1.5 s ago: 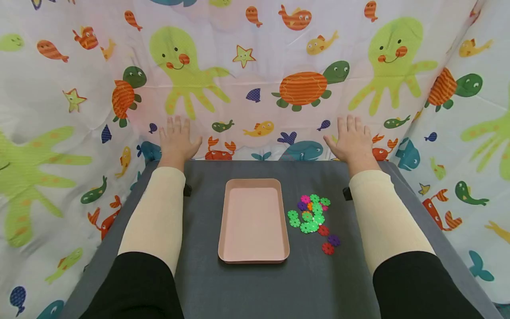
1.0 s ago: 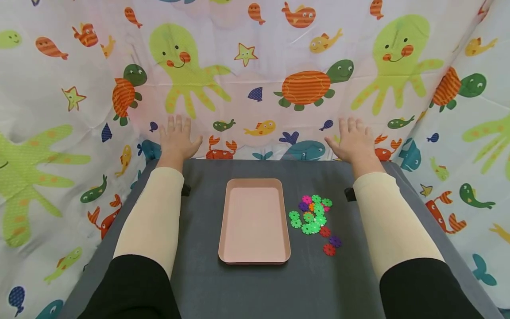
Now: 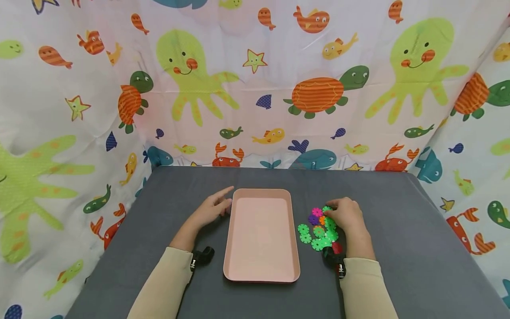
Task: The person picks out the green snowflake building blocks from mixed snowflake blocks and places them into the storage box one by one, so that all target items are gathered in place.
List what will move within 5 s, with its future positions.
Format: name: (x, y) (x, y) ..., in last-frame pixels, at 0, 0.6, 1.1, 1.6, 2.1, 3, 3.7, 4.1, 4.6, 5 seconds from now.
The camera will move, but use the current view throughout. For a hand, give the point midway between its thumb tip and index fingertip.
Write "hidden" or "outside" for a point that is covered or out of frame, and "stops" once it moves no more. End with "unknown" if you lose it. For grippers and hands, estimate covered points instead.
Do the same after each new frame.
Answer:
green snowflake block: (328, 211) (330, 206) (288, 201) (238, 257) (234, 271) stops
green snowflake block: (340, 216) (340, 216) (340, 216) (340, 216) (340, 216) hidden (340, 213) (305, 195) (240, 247) (236, 256)
right hand: (327, 207) (330, 205) (291, 199) (242, 254) (236, 271) (322, 206) (339, 212) (309, 194) (244, 244) (241, 253)

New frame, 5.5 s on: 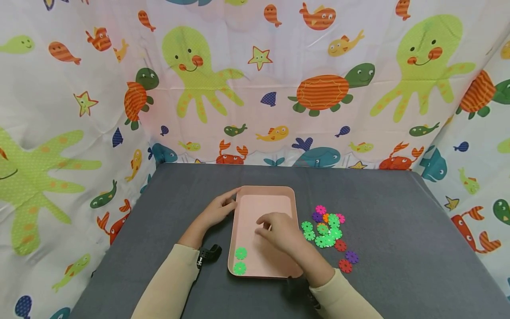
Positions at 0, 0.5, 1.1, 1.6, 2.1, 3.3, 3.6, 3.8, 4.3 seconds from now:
green snowflake block: (307, 227) (307, 227) (305, 222) (283, 203) (245, 234) (242, 239) stops
green snowflake block: (309, 235) (309, 235) (309, 235) (309, 235) (309, 235) (309, 235) (309, 235) (309, 234) (283, 215)
right hand: (259, 227) (302, 215) (305, 219) (285, 203) (248, 232) (300, 219) (310, 236) (312, 235) (283, 215)

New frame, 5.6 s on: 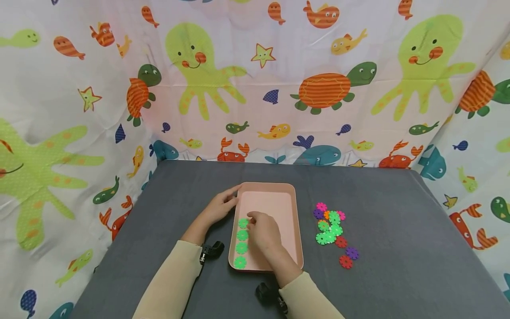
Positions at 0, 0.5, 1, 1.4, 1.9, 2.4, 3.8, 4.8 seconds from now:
green snowflake block: (324, 225) (324, 225) (324, 225) (321, 223) (285, 197) (249, 208) (245, 214) (245, 214)
green snowflake block: (335, 219) (335, 219) (335, 219) (335, 219) (335, 219) (335, 219) (335, 219) (321, 201)
right hand: (250, 219) (296, 213) (322, 225) (322, 220) (286, 194) (251, 207) (333, 209) (321, 196)

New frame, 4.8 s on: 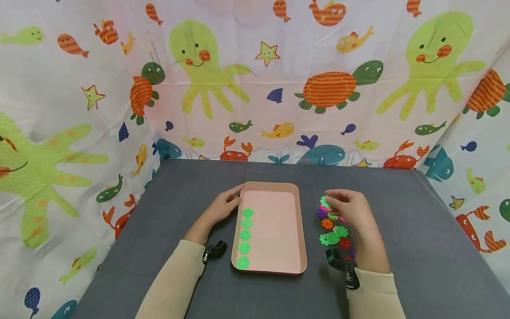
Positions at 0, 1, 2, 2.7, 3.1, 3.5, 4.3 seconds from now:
green snowflake block: (325, 201) (258, 262) stops
green snowflake block: (335, 215) (335, 215) (333, 214) (306, 197) (265, 232) (260, 245) (259, 249)
right hand: (325, 197) (261, 262) (334, 215) (305, 198) (268, 229) (262, 245) (292, 216)

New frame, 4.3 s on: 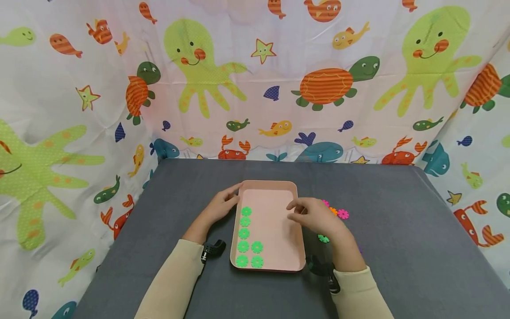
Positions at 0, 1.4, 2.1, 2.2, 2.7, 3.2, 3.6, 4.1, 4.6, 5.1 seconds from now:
green snowflake block: hidden (301, 207) (259, 232) stops
green snowflake block: (324, 237) (324, 237) (324, 237) (324, 237) (324, 237) (324, 237) (322, 232) (272, 212) (259, 221) (258, 222)
right hand: (290, 214) (304, 206) (263, 230) (262, 231) (287, 214) (322, 237) (323, 231) (274, 212) (260, 221) (277, 211)

